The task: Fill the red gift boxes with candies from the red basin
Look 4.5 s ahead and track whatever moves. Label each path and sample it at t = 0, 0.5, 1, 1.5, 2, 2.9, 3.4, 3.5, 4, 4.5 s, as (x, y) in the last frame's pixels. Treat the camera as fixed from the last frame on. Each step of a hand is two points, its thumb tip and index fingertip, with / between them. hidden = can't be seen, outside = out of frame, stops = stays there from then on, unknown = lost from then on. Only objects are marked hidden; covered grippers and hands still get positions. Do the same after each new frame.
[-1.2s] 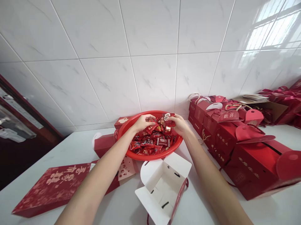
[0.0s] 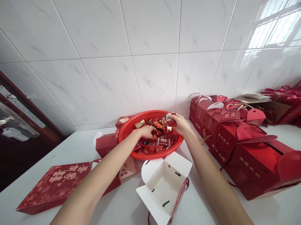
left hand: (152, 139)/(158, 134) (150, 149)/(159, 140) (150, 141)/(157, 139) (152, 134)/(160, 131) (154, 130)/(159, 125) (167, 129)/(161, 125) (152, 138)/(150, 135) (151, 141)/(150, 136) (157, 131)/(154, 130) (162, 174)/(163, 166)
right hand: (166, 114)/(168, 115) (166, 114)/(168, 115) (166, 114)/(168, 116) (169, 115)/(168, 114) (169, 115)/(168, 115) (161, 123)/(163, 119) (163, 121)/(164, 116) (163, 123)/(163, 116) (163, 120)/(164, 115) (161, 122)/(160, 116)

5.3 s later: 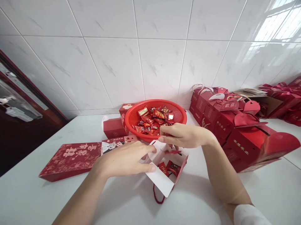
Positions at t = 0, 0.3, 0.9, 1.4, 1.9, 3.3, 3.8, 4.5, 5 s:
small red gift box with cord handles: (167, 169) (168, 169) (168, 168) (174, 166) (174, 166) (170, 160) (173, 161) (184, 153) outside
left hand: (154, 166)/(154, 161) (154, 167)/(150, 166) (155, 171)/(156, 162) (168, 175)/(159, 167) (170, 161)/(167, 141) (172, 162)/(170, 146) (175, 159)/(176, 136) (160, 167)/(164, 134) (166, 135)/(164, 133)
right hand: (159, 139)/(170, 141) (160, 141)/(170, 143) (176, 137)/(174, 133) (185, 164)/(189, 152) unknown

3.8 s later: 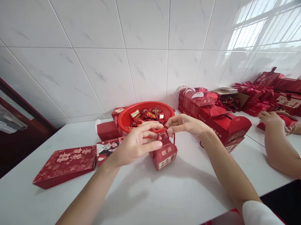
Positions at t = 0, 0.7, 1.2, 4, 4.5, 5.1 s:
small red gift box with cord handles: (164, 152) (172, 141) (295, 89) (222, 105) stops
red floral gift bag with gold characters: (66, 165) (66, 165) (66, 165) hidden (137, 141) (169, 151)
red box with wedding couple picture: (108, 151) (108, 151) (108, 151) (108, 151) (108, 151) (126, 170)
left hand: (162, 144)/(163, 128) (147, 142)/(149, 120) (156, 131)/(155, 130) unknown
right hand: (167, 133)/(169, 131) (183, 116)/(180, 116) outside (157, 146)/(152, 141) (160, 143)/(153, 136) (174, 140)/(177, 139)

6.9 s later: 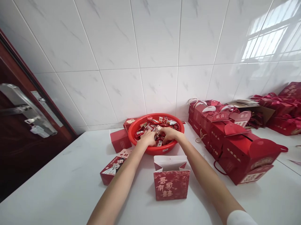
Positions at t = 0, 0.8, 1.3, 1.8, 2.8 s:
red and yellow snack packet: hidden hidden hidden (153, 139) (158, 126)
left hand: (154, 147)/(156, 137) (157, 150)/(158, 146) (157, 139)/(158, 140) (159, 129)/(157, 127) (154, 122)/(155, 125)
right hand: (164, 144)/(161, 137) (166, 142)/(159, 138) (165, 136)/(162, 135) (164, 128)/(163, 126) (160, 122)/(160, 128)

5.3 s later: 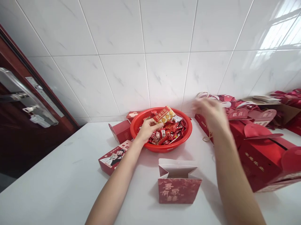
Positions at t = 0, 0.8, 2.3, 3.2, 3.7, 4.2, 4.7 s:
red and yellow snack packet: (164, 116) (178, 116) (175, 118) (175, 118) (172, 120) (169, 121) (216, 131)
small bunch of red and white wrapped candies: hidden hidden (162, 120) (159, 127) (158, 118) (158, 118) (165, 140)
left hand: (167, 125)/(164, 121) (156, 136)/(158, 127) (160, 123)/(163, 115) (161, 133)/(162, 129) (162, 118)/(160, 113) (163, 116)/(161, 111) (174, 142)/(167, 128)

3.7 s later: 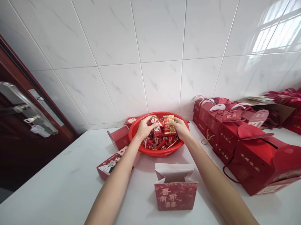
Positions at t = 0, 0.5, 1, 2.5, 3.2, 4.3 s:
red floral gift bag with gold characters: (176, 191) (176, 191) (176, 191) (172, 181) (169, 172) (161, 153)
red and yellow snack packet: (169, 124) (166, 125) (201, 134) (171, 153) hidden hidden
small bunch of red and white wrapped candies: (155, 122) (155, 123) (158, 144) hidden hidden hidden
left hand: (159, 122)/(157, 117) (160, 121)/(158, 116) (166, 146)/(160, 132) (165, 176)/(162, 173) (162, 170)/(166, 156) (148, 137)/(146, 132)
right hand: (167, 123)/(167, 120) (163, 126)/(163, 122) (200, 132)/(202, 125) (172, 151)/(172, 151) (169, 159)/(162, 137) (167, 125)/(166, 134)

